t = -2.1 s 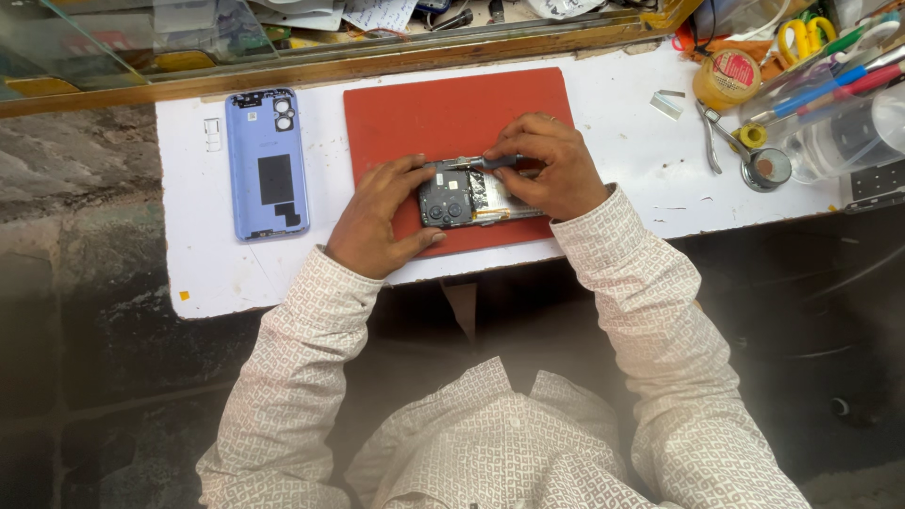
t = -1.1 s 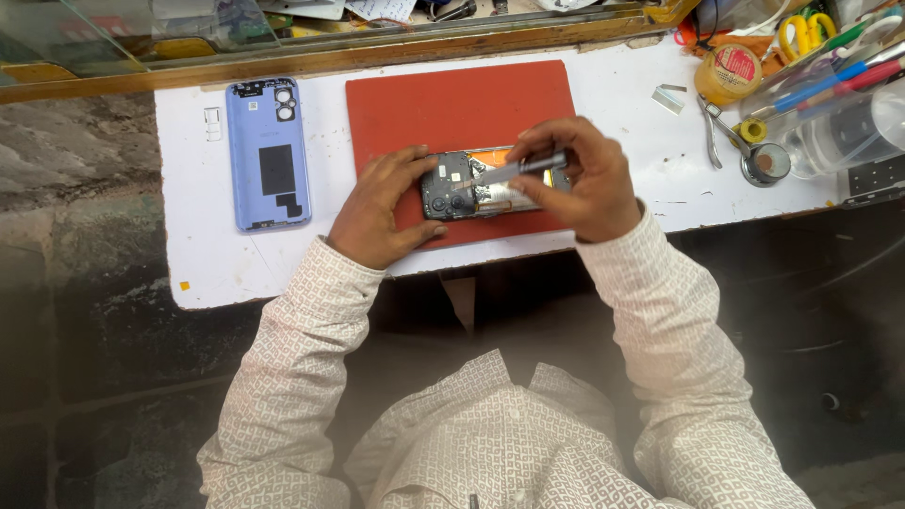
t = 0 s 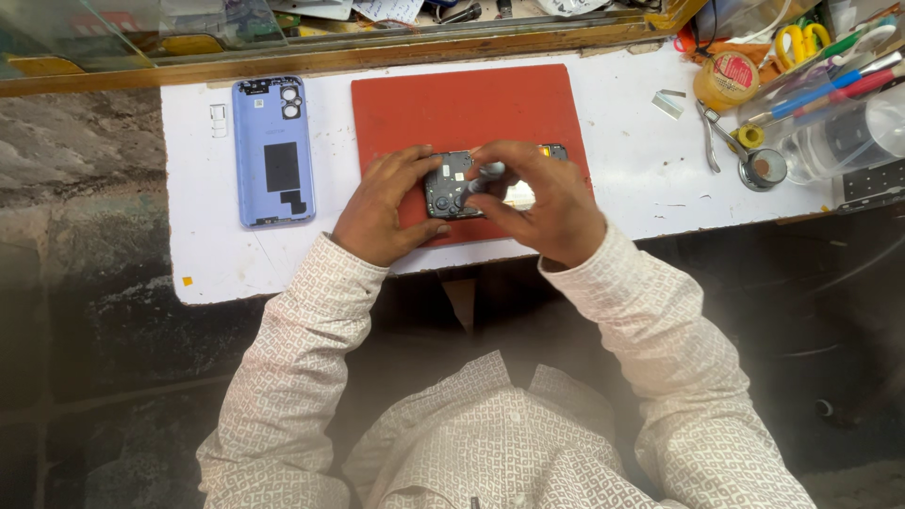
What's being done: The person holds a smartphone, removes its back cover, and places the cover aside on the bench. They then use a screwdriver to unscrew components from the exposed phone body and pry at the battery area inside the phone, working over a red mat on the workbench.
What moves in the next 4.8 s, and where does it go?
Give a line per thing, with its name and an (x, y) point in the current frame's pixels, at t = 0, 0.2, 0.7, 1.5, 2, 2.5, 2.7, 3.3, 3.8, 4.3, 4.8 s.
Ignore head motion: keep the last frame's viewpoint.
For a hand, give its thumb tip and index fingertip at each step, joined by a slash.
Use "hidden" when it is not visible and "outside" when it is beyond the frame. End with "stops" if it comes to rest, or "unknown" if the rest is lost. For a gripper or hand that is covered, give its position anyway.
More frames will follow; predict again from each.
grey precision screwdriver: (481, 181) (454, 181) (460, 187) (467, 184) (463, 184) (468, 181) (471, 181) (470, 183) (470, 178) (467, 175) (488, 179)
right hand: (473, 204)/(477, 153) (451, 209)/(452, 155) (451, 212)/(457, 161) (450, 208)/(465, 155) (470, 205)/(463, 168) (462, 207)/(476, 163) (476, 204)/(476, 164) (469, 207)/(476, 164) (465, 202)/(475, 160) (461, 211)/(478, 158) (481, 204)/(504, 153)

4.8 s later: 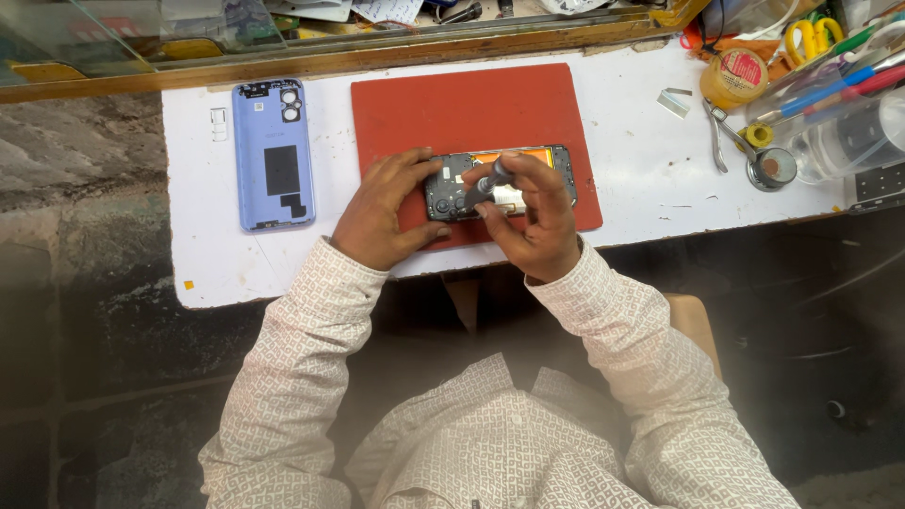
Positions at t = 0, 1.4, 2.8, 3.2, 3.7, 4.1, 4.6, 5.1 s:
grey precision screwdriver: (488, 182) (474, 182) (465, 153) (459, 154) (461, 140) stops
left hand: (445, 236)/(438, 163) (437, 219)/(432, 202) (417, 196)/(425, 162) (417, 197)/(426, 163) (421, 197)/(424, 162) stops
right hand: (481, 207)/(503, 156) (464, 201)/(502, 138) (444, 154)/(462, 133) (447, 171)/(453, 147) (447, 167)/(443, 101) (447, 170)/(470, 119) (461, 171)/(461, 123) (459, 169)/(462, 120)

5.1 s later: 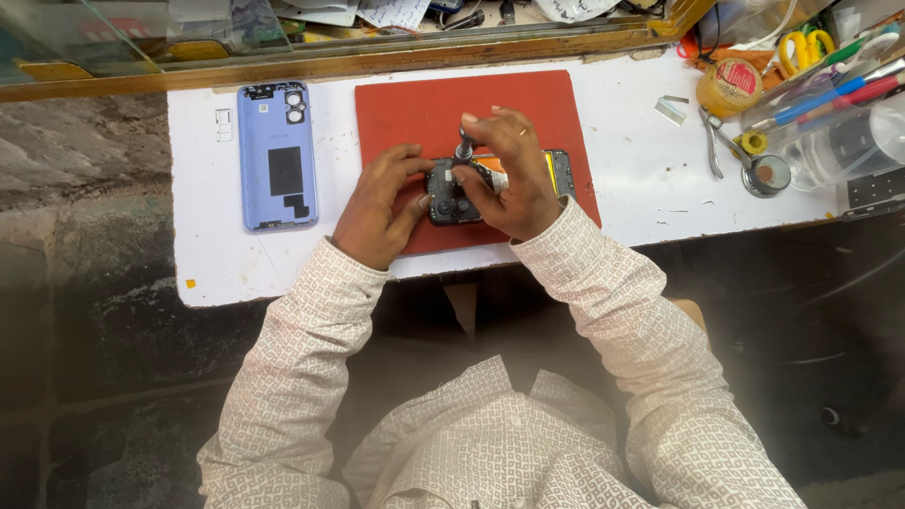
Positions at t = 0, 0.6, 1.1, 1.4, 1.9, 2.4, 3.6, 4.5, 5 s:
grey precision screwdriver: (464, 148) (463, 149) (462, 150) (463, 150) (465, 150) (477, 149) (462, 168) (458, 174) (436, 181)
left hand: (425, 203)/(428, 166) (429, 206)/(428, 167) (428, 205)/(427, 167) (428, 206)/(428, 166) (429, 205)/(428, 167) (429, 204)/(428, 168) (431, 205)/(427, 188) (408, 189)/(424, 171) (409, 190)/(424, 170)
right hand: (461, 171)/(466, 123) (459, 176)/(466, 122) (469, 173)/(467, 125) (471, 174)/(468, 125) (465, 171)/(470, 123) (474, 168)/(498, 115) (463, 183)/(487, 127) (458, 193)/(469, 144) (437, 209)/(438, 151)

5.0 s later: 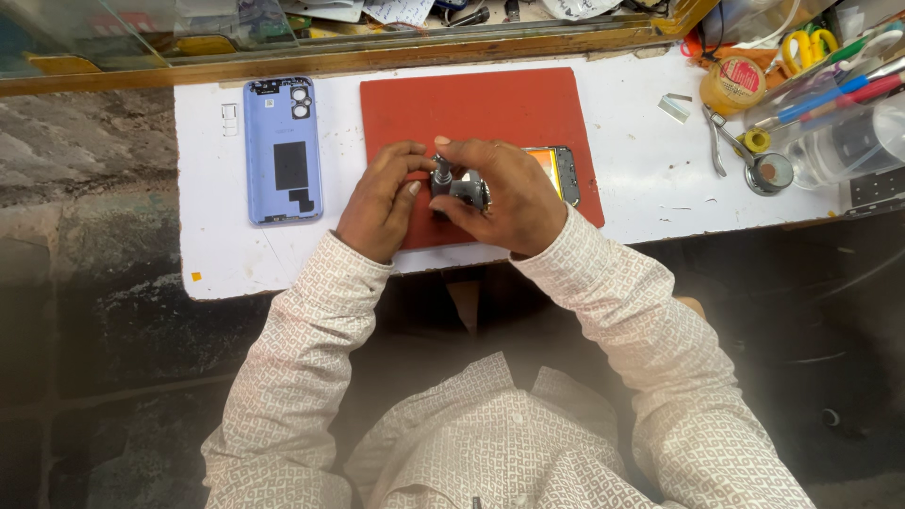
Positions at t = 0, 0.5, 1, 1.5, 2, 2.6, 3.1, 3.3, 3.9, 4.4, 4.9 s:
grey precision screwdriver: (441, 175) (439, 181) (435, 193) (440, 185) (441, 187) (444, 185) (443, 183) (441, 186) (444, 184) (446, 186) (456, 184)
right hand: (441, 204)/(443, 146) (432, 209)/(432, 152) (427, 214)/(430, 169) (434, 206)/(440, 158) (447, 210)/(442, 175) (451, 200)/(451, 162) (440, 205)/(446, 164) (438, 211)/(442, 172) (450, 208)/(447, 173) (460, 202)/(450, 167) (460, 200)/(466, 163)

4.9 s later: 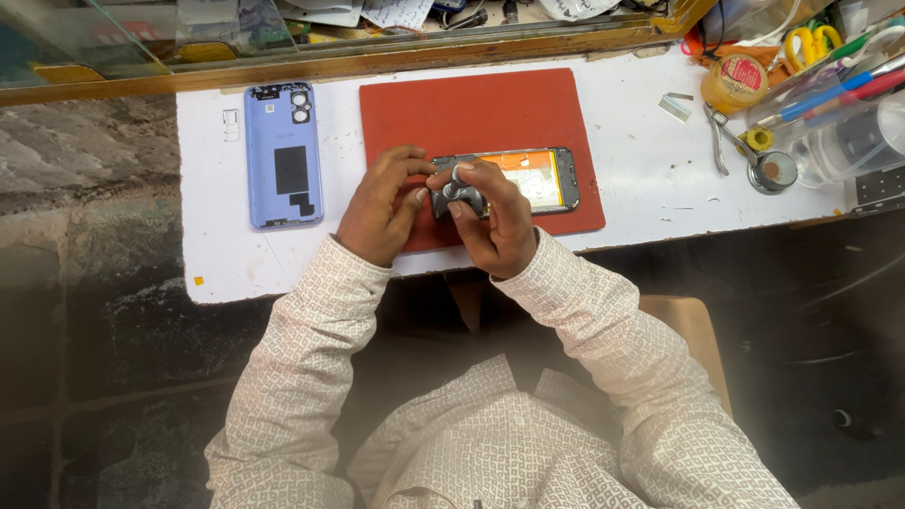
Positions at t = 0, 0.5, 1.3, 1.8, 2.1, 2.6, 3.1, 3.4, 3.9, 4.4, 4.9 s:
grey precision screwdriver: (454, 187) (481, 160) (472, 162) (502, 137) (505, 136) (500, 137) (472, 143) (469, 152) (472, 158) (440, 168) (441, 166)
left hand: (422, 194)/(430, 168) (429, 205)/(431, 179) (431, 203)/(427, 186) (538, 375)/(516, 364) (537, 374)/(515, 364) (538, 384)/(517, 374) (538, 389)/(518, 379) (532, 378)/(514, 368) (491, 307)/(486, 298) (435, 253)/(436, 262) (383, 156)/(397, 174)
right hand: (459, 202)/(463, 166) (478, 174)/(520, 126) (469, 177)/(510, 127) (498, 150)/(547, 103) (497, 148)/(547, 101) (493, 149)/(542, 103) (467, 157)/(497, 111) (463, 166)/(491, 120) (463, 174)/(490, 127) (441, 188)/(452, 149) (433, 187)/(444, 142)

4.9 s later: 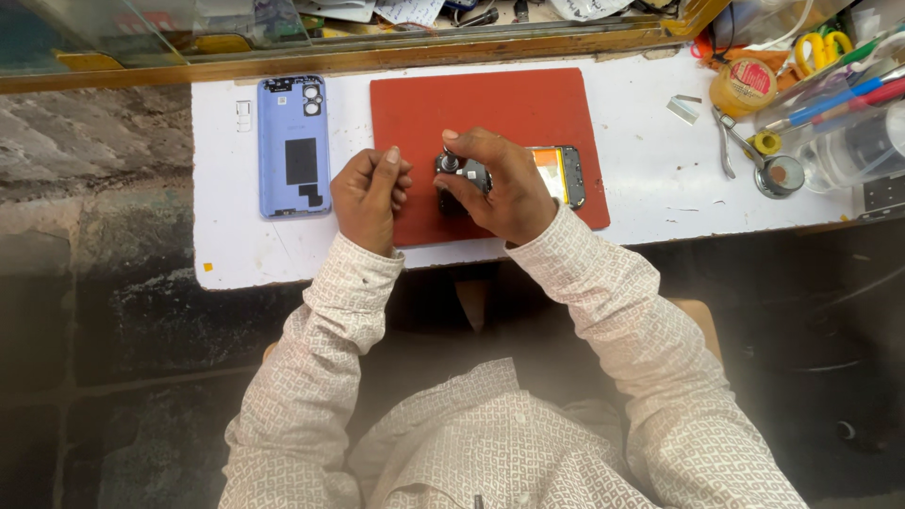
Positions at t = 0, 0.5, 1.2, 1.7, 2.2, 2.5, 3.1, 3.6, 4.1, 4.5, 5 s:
grey precision screwdriver: (448, 160) (442, 155) (446, 156) (451, 152) (447, 151) (450, 150) (455, 152) (485, 133) (471, 142) (475, 128) (467, 129)
left hand: (392, 149)/(405, 167) (397, 156)/(408, 175) (397, 157)/(407, 175) (397, 157)/(407, 175) (397, 156)/(407, 176) (398, 156)/(408, 173) (399, 157)/(409, 175) (442, 186)/(435, 176) (445, 190)/(441, 181) (426, 175)/(424, 163) (422, 172)/(422, 162)
right hand: (440, 181)/(452, 136) (445, 177)/(437, 127) (461, 175)/(449, 127) (455, 176)/(452, 127) (451, 183)/(453, 129) (444, 187)/(456, 124) (456, 178)/(461, 125) (475, 156)/(518, 92) (464, 167)/(499, 102) (466, 151)/(499, 89) (459, 152)/(486, 90)

